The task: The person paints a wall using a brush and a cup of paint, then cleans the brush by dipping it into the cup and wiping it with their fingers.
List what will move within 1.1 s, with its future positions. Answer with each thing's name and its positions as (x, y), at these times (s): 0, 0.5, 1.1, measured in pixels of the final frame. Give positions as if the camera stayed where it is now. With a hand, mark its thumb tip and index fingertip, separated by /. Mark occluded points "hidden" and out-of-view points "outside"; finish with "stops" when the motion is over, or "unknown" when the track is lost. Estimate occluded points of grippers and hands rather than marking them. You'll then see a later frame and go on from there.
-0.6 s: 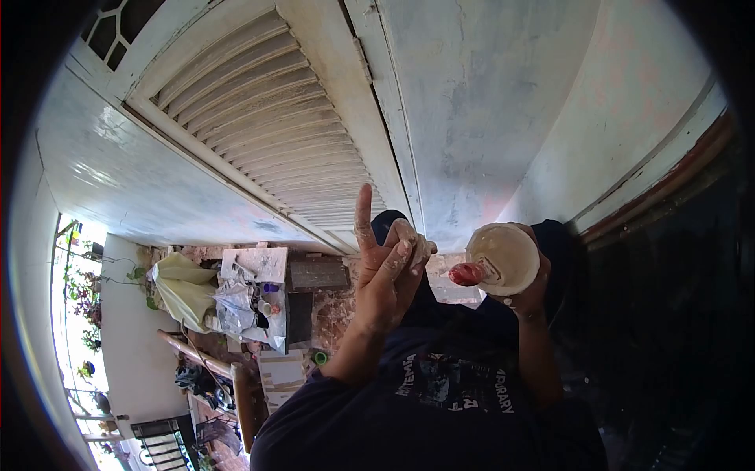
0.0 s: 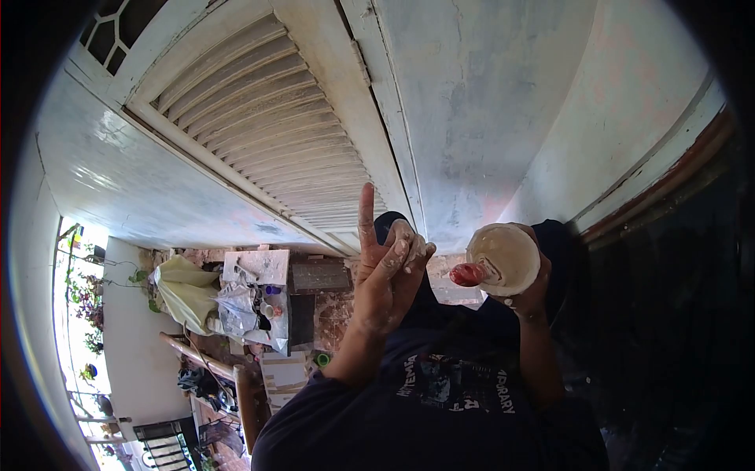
left hand: (401, 239)/(376, 190) (393, 243)/(394, 190) (392, 223)/(412, 189)

